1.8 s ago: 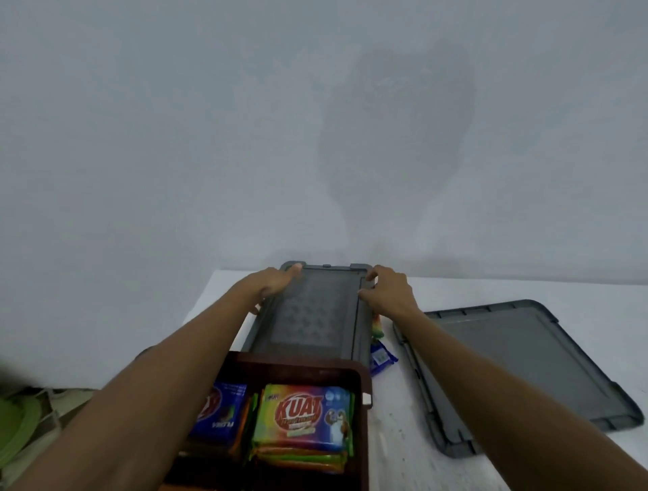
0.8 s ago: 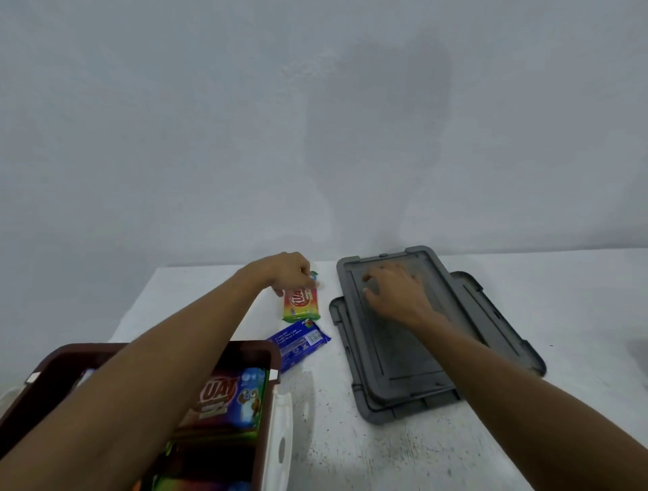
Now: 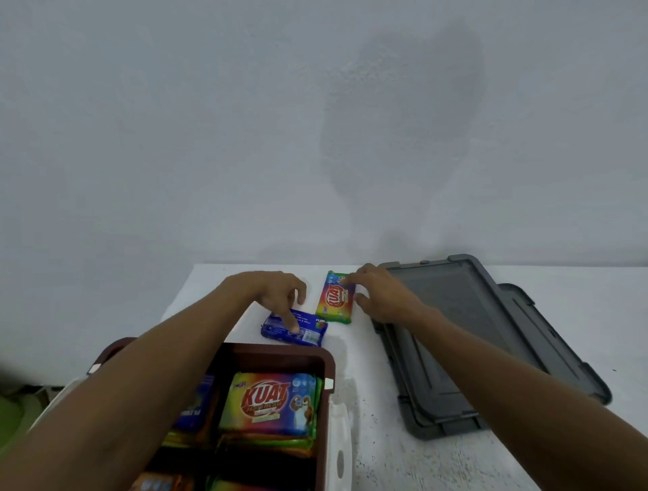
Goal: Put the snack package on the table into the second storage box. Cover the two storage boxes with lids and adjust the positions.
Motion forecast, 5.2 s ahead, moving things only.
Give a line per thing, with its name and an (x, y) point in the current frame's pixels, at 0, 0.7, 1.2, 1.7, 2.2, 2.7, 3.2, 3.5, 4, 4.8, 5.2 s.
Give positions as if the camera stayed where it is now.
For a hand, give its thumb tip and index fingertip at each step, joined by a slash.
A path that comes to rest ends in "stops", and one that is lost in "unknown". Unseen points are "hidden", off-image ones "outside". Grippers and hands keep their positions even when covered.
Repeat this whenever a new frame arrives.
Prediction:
gray plastic lid: (461, 334) (461, 334) (461, 334) (461, 334) (461, 334) (461, 334) (461, 334) (471, 341) (497, 381) (236, 401) (211, 414)
blue snack package: (295, 328) (269, 292) (219, 273) (131, 457) outside (122, 484) (122, 484) (122, 484) (122, 484) hidden hidden
rainbow snack package: (336, 297) (332, 303) (296, 294) outside outside outside outside outside outside hidden hidden
left hand: (297, 330)/(299, 303) (278, 288)/(271, 301) (227, 261)/(233, 264) (147, 442)/(182, 421) (135, 484)/(163, 463) (159, 450)/(187, 433) (241, 367)/(250, 367) (385, 341)/(385, 346) (475, 373)/(421, 343) (96, 374)/(81, 391) (79, 405)/(66, 403)
right hand: (353, 294)/(345, 280) (322, 315)/(337, 268) (319, 278)/(325, 265) (238, 466)/(226, 437) (234, 490)/(233, 475) (238, 439)/(245, 421) (338, 383)/(337, 380) (475, 428)/(489, 443) (632, 474)/(647, 440) (349, 424)/(360, 416) (305, 425)/(329, 409)

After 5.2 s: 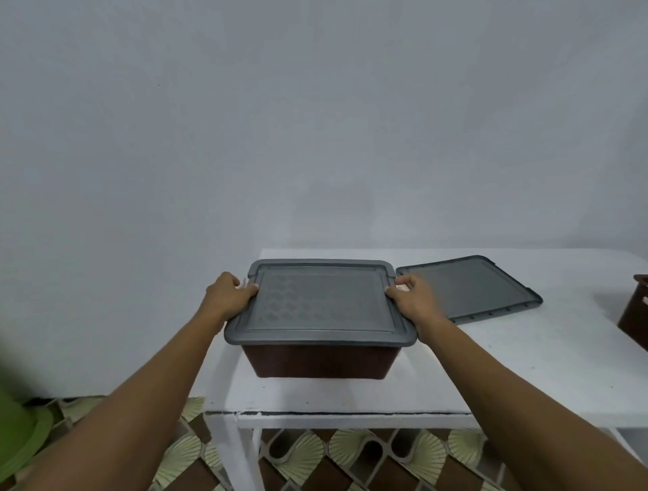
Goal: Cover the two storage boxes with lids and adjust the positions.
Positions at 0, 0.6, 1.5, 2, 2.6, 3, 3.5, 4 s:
gray plastic lid: (321, 301) (374, 296) (371, 297) (344, 293) (339, 293) stops
gray plastic lid: (466, 289) (466, 289) (466, 289) (466, 289) (523, 312) (570, 231) (638, 258) outside
left hand: (257, 284)/(240, 290) (296, 275)/(299, 287) (319, 273)/(315, 255) (461, 274)/(457, 264) (516, 304)/(472, 307) (490, 215)/(481, 234) (561, 218)/(562, 239) outside
right hand: (386, 286)/(394, 284) (435, 283)/(441, 297) (444, 279)/(446, 280) (518, 330)/(507, 311) (561, 305)/(568, 298) outside/(638, 232) outside outside

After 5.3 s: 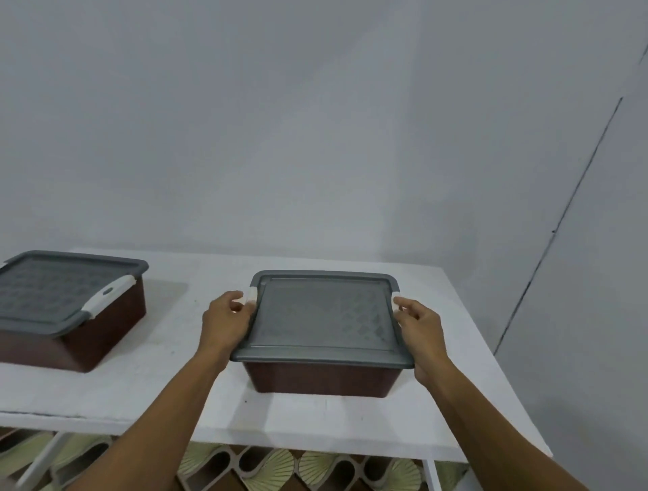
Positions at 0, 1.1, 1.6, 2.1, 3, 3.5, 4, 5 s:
gray plastic lid: (51, 288) (51, 288) (51, 288) (51, 288) (95, 297) (132, 292) (155, 261) (174, 231)
gray plastic lid: (324, 316) (286, 242) (285, 237) (291, 234) (291, 234) (291, 234) (291, 234) (274, 230)
brown storage box: (61, 344) (61, 344) (61, 344) (61, 344) outside (3, 324) (58, 275) (116, 238)
brown storage box: (323, 377) (282, 281) (283, 276) (289, 269) (289, 269) (289, 269) (289, 269) (276, 267)
left hand: (250, 297)/(248, 293) (230, 230)/(234, 230) (230, 224)/(235, 229) (145, 243)/(149, 245) (6, 266)/(17, 252) (39, 272)/(48, 260) (82, 236)/(90, 236) (171, 230)/(176, 230)
right hand: (401, 307)/(396, 295) (332, 228)/(331, 231) (333, 221)/(331, 232) (240, 247)/(239, 251) (113, 282)/(141, 263) (157, 272)/(177, 268) (181, 241)/(186, 248) (220, 232)/(231, 238)

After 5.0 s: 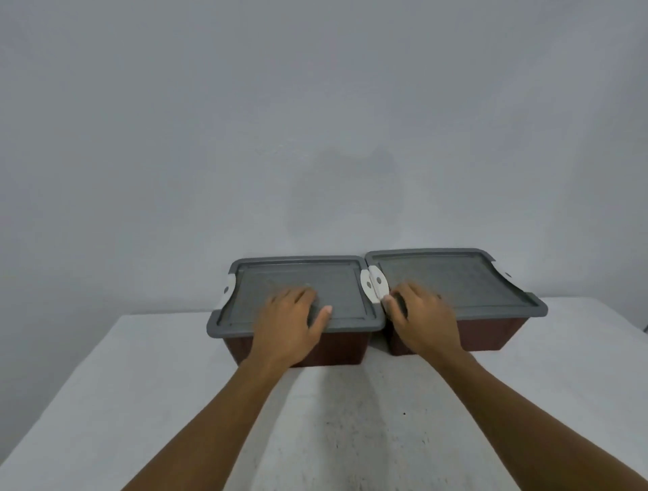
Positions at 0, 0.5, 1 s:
gray plastic lid: (297, 292) (279, 293) (270, 287)
left hand: (329, 304)/(317, 297) (336, 301)/(319, 307) (362, 311)/(332, 295)
right hand: (389, 297)/(394, 300) (411, 295)/(412, 295) (461, 287)/(467, 283)

